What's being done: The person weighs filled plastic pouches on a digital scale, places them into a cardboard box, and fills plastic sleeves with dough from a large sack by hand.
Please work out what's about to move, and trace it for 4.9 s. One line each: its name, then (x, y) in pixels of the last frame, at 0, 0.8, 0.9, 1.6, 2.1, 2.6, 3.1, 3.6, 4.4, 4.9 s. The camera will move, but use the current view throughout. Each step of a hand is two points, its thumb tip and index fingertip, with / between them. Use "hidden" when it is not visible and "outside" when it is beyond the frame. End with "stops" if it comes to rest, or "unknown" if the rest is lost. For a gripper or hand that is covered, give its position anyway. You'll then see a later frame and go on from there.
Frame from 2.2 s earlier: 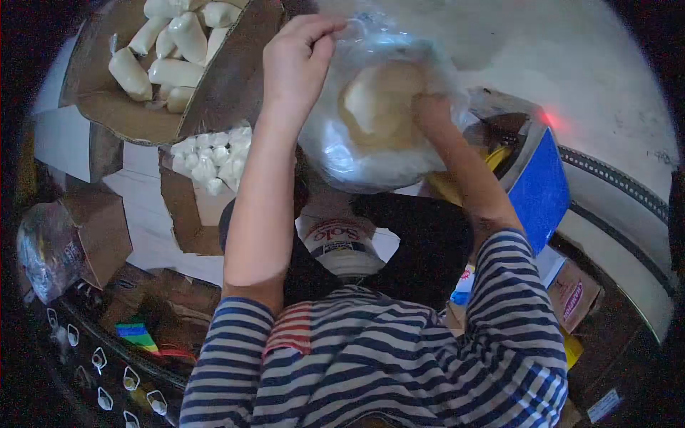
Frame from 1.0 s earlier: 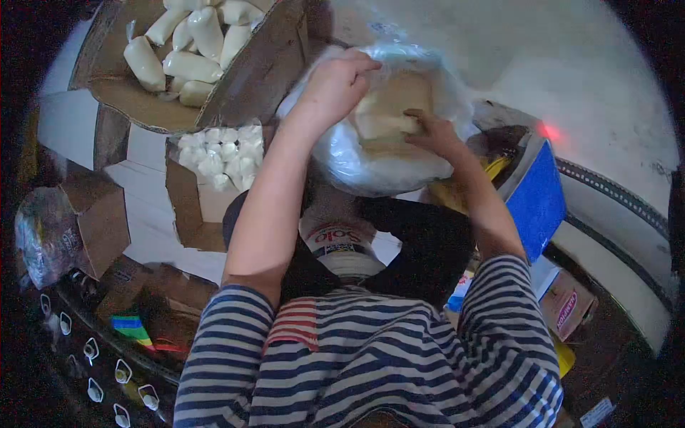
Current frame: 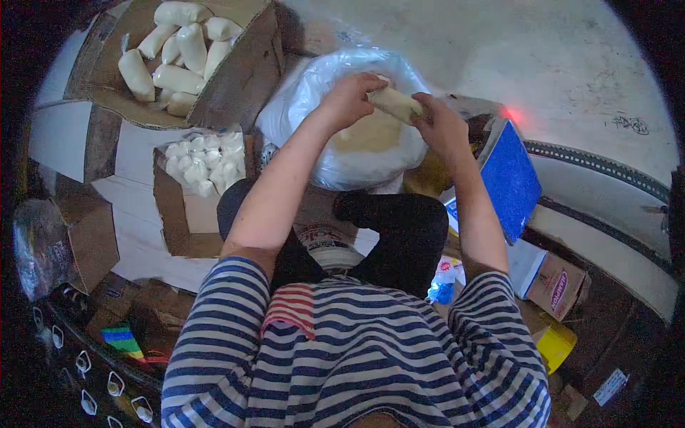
clear plastic sleeve pouch of pale filling: hidden hidden hidden (362, 68) (363, 71) (366, 80) (374, 85) (387, 90) (343, 82) (347, 76)
clear cut-bottle scoop with black cap: (398, 105) (421, 94) (423, 94) (390, 105) (391, 108) (392, 111) (409, 93) (426, 93) (367, 125) (369, 133)
left hand: (369, 107)/(386, 85) (378, 99)/(387, 80) (375, 97)/(386, 78) (354, 73)/(359, 55) (350, 75)/(361, 53) (354, 88)/(368, 68) (371, 96)/(382, 72) (386, 100)/(398, 81) (336, 89)/(345, 76) (341, 87)/(354, 56)
right hand: (415, 119)/(419, 97) (416, 91)/(415, 85) (415, 90)/(413, 84) (374, 107)/(374, 99) (330, 146)/(327, 132) (405, 124)/(406, 99) (426, 100)/(425, 82) (433, 92)/(422, 80) (368, 126)/(368, 110) (357, 79)/(356, 71)

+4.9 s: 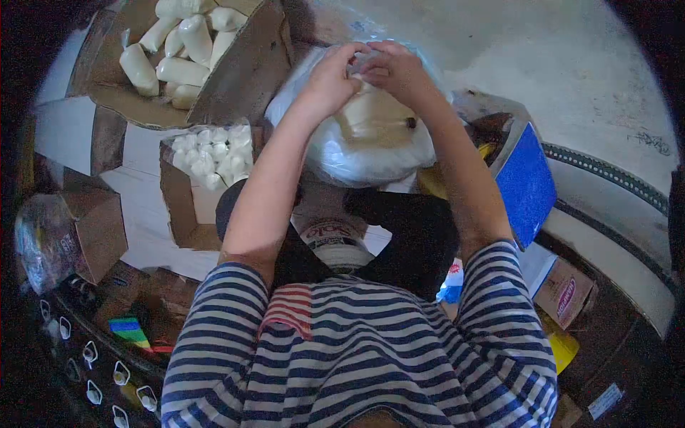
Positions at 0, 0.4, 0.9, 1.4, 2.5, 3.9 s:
clear plastic sleeve pouch of pale filling: (360, 70) (359, 69) (376, 83) (379, 83) (497, 149) (530, 192)
clear cut-bottle scoop with black cap: (383, 127) (383, 127) (383, 127) (383, 127) (383, 127) (369, 124)
left hand: (352, 83)/(366, 49) (357, 88)/(367, 54) (367, 76)/(365, 74) (373, 79)/(366, 74) (357, 164)/(353, 112) (478, 43)/(473, 44)
right hand: (370, 74)/(369, 65) (366, 69)/(367, 62) (389, 77)/(384, 72) (401, 97)/(397, 90) (562, 169)/(563, 163) (377, 143)/(384, 127)

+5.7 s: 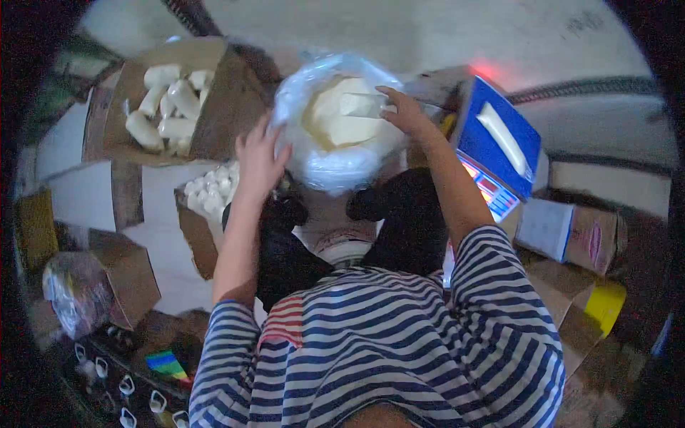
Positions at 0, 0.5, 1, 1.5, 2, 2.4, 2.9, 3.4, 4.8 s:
clear cut-bottle scoop with black cap: (366, 105) (530, 167) (534, 191) (530, 190) (530, 187) (524, 185) (523, 180) (536, 183) (542, 176)
left hand: (286, 151)/(280, 127) (238, 274)/(236, 264) (275, 234)/(265, 213) stops
right hand: (381, 116)/(380, 94) (531, 187)/(540, 170) (536, 205)/(544, 197) (534, 203)/(541, 195) (533, 201)/(541, 193) (530, 199)/(537, 192) (530, 195)/(535, 189) (540, 190)/(546, 179) (546, 180)/(548, 169)

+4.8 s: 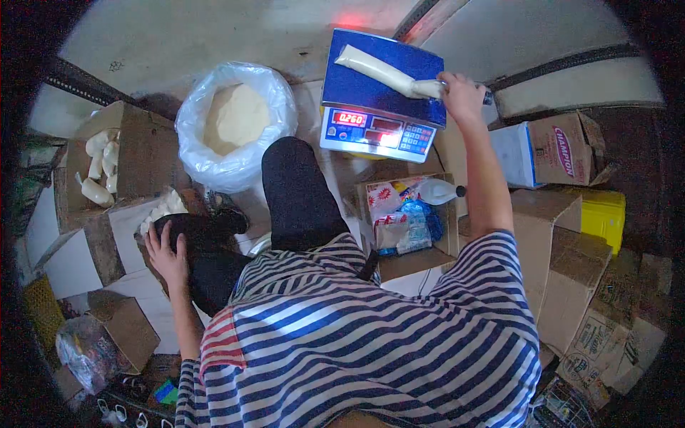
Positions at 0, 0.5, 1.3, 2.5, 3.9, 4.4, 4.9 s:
clear plastic sleeve pouch of pale filling: (378, 71) (378, 71) (378, 71) (371, 69) (385, 28) (373, 65) (383, 75)
clear cut-bottle scoop with black cap: (441, 90) (446, 93) (449, 103) (466, 169) (453, 150) (456, 148) (444, 132)
left hand: (178, 237)/(166, 223) (177, 236)/(166, 224) (179, 236)/(167, 223) (429, 95)/(422, 90) outside (429, 88)/(425, 88) (377, 91)/(376, 81)
right hand: (445, 91)/(442, 78) (455, 98)/(454, 82) (456, 114)/(462, 103) (470, 182)/(480, 170) (457, 166)/(468, 151) (460, 165)/(471, 152) (452, 146)/(461, 135)

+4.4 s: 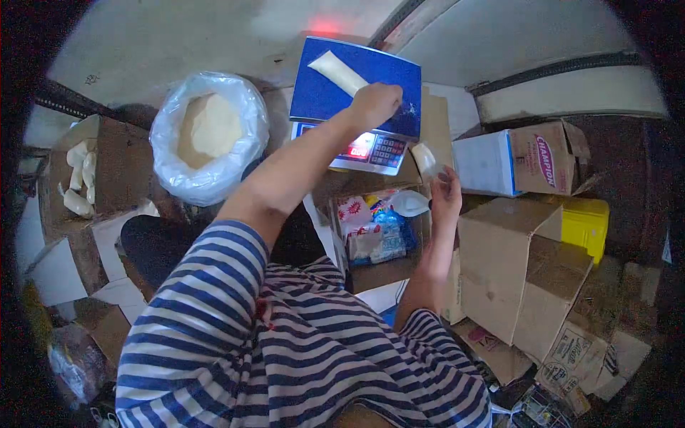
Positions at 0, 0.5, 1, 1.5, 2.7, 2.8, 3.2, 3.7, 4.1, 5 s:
clear plastic sleeve pouch of pale filling: (345, 76) (355, 86) stops
clear cut-bottle scoop with black cap: (428, 164) (416, 146) (413, 130) (406, 137) (415, 122) (413, 121) (409, 111) (410, 121) (414, 127) (231, 104)
left hand: (400, 102)/(396, 101) (342, 109)/(343, 96) (159, 218)/(158, 208) (159, 251)/(156, 237) (162, 245)/(158, 234) (162, 244)/(158, 234) (162, 244)/(159, 232) (162, 244)/(158, 233) (164, 243)/(161, 233) (159, 238)/(156, 230)
right hand: (431, 182)/(444, 168) (424, 161)/(435, 148) (418, 140)/(427, 129) (409, 147)/(418, 139) (423, 126)/(425, 114) (421, 122)/(423, 110) (421, 113)/(415, 99) (421, 132)/(426, 122) (420, 142)/(428, 133) (237, 107)/(239, 92)

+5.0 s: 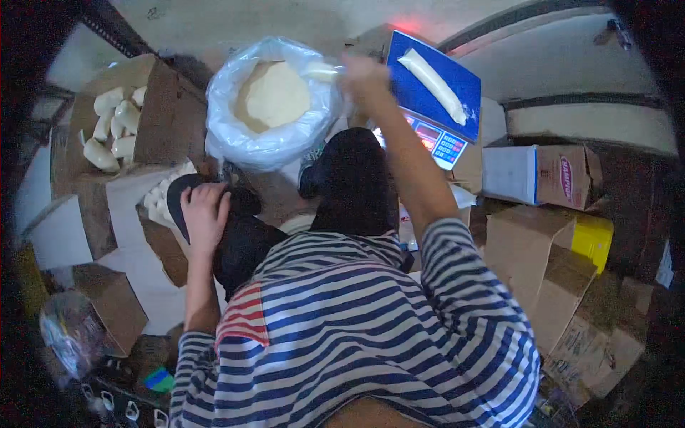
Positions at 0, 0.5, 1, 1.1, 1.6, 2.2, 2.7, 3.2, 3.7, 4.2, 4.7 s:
clear plastic sleeve pouch of pale filling: (433, 85) (433, 85) (433, 85) (432, 82) (423, 79) (420, 80) (418, 78) stops
clear cut-bottle scoop with black cap: (331, 73) (299, 86) (485, 150) (483, 145) (482, 133) (480, 131) (472, 128) stops
left hand: (225, 195)/(222, 185) (227, 194)/(223, 182) (466, 129)/(468, 121) (476, 123)/(475, 117) (478, 121)/(472, 112) (468, 114)/(465, 113) (466, 116)/(471, 109) (458, 118)/(467, 111) (465, 113)/(467, 109) (458, 115)/(468, 107) (458, 111)/(464, 104)
right hand: (339, 78)/(340, 64) (314, 93)/(315, 84) (490, 162)/(498, 152) (489, 158)/(497, 149) (490, 142)/(495, 130) (488, 140)/(493, 129) (479, 141)/(485, 130) (479, 141)/(486, 129) (478, 143)/(485, 131) (478, 142)/(486, 132) (482, 138)/(490, 127)

